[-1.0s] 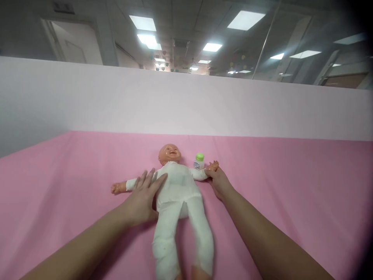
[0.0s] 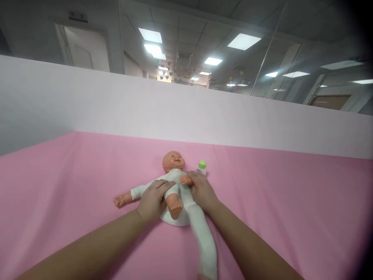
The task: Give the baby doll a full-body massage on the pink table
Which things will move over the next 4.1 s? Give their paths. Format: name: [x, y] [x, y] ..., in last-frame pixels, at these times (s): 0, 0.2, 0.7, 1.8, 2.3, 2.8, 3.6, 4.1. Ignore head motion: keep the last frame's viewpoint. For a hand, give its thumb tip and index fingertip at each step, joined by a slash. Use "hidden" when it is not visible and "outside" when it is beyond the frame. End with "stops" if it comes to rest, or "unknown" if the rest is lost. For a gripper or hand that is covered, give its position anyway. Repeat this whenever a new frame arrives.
left hand: [168, 196]/[176, 184] [167, 197]/[177, 186] [178, 235]/[192, 219] [172, 204]/[183, 191] [178, 229]/[190, 220] [170, 209]/[180, 196] [178, 236]/[190, 222] [181, 254]/[194, 247]
right hand: [194, 185]/[186, 173] [190, 184]/[180, 175] [210, 171]/[215, 166] [188, 183]/[183, 174] unknown

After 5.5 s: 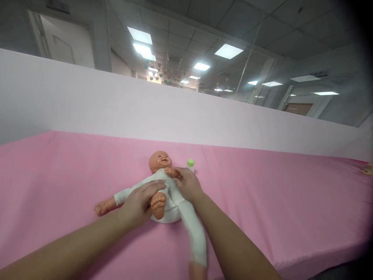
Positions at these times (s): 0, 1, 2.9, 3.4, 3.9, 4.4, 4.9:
left hand: [155, 202]/[166, 188] [166, 235]/[184, 224] [168, 240]/[185, 229] [160, 199]/[168, 186] [162, 200]/[169, 186] [173, 246]/[189, 240] [163, 216]/[177, 204]
right hand: [177, 179]/[173, 168] [202, 167]/[206, 166] [201, 174]/[204, 172] [181, 173]/[180, 166] [177, 179]/[177, 173] [199, 174]/[202, 174] [197, 166]/[202, 161]

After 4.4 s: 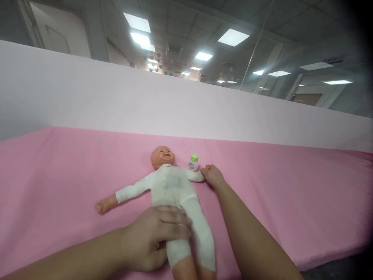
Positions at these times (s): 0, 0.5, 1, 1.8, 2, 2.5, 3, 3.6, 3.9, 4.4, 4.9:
baby doll in white bodysuit: [170, 189] [170, 186] [166, 189] [170, 187] [169, 186] [161, 185] [156, 184] [159, 184] [156, 187] [151, 188] [152, 188]
left hand: [180, 248]/[198, 243] [168, 214]/[183, 203] [164, 190]/[167, 183] [157, 248]/[187, 247] [164, 222]/[174, 222] [150, 179]/[143, 189] [142, 174]/[134, 187] [141, 175]/[138, 185] [130, 176]/[128, 172] [145, 177]/[142, 161] unknown
right hand: [203, 168]/[206, 168] [202, 160]/[206, 155] [178, 177]/[174, 170] [206, 169]/[207, 163] [195, 168]/[194, 167] [174, 181]/[170, 178] [175, 197]/[164, 182] [151, 269]/[139, 262] [140, 272]/[137, 273] [167, 193]/[154, 182] [142, 255]/[140, 249]

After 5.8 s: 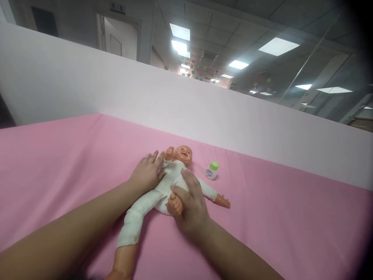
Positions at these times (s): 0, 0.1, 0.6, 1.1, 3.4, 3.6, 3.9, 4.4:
left hand: [165, 171]/[163, 154] [165, 171]/[167, 156] [164, 171]/[163, 157] [165, 170]/[156, 175] unknown
right hand: [174, 204]/[172, 190] [176, 194]/[174, 180] [177, 203]/[174, 187] [150, 274]/[153, 252] outside/[139, 268] [169, 229]/[169, 216] [176, 197]/[176, 184] [147, 277]/[154, 235]

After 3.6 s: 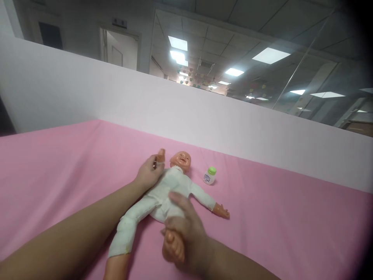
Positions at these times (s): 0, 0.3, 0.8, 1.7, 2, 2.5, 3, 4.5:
left hand: [163, 165]/[162, 160] [173, 178]/[177, 167] [157, 157]/[156, 165] [175, 178]/[176, 168] [173, 179]/[177, 170] [163, 165]/[159, 167] [154, 159]/[151, 165] [149, 154]/[151, 161]
right hand: [166, 236]/[165, 223] [173, 203]/[174, 189] outside/[150, 242] [149, 278]/[154, 244] [173, 206]/[175, 186] [154, 275]/[159, 225] outside/[158, 270] outside/[153, 273]

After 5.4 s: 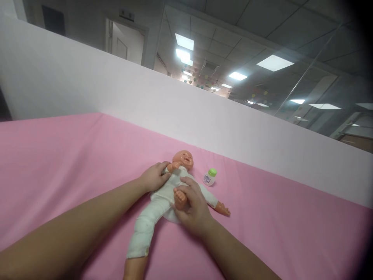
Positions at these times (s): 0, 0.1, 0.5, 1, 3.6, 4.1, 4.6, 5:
baby doll in white bodysuit: [174, 188] [174, 188] [176, 189] [177, 188] [168, 188] [166, 186] [171, 184] [174, 186]
left hand: [171, 173]/[172, 165] [169, 168]/[168, 165] [152, 156]/[147, 155] [148, 158]/[147, 154] unknown
right hand: [176, 205]/[176, 190] [176, 207]/[176, 194] [152, 276]/[154, 250] outside/[160, 244] [193, 187]/[196, 182] [191, 187]/[193, 184] [195, 182]/[197, 183] [197, 184]/[196, 184]

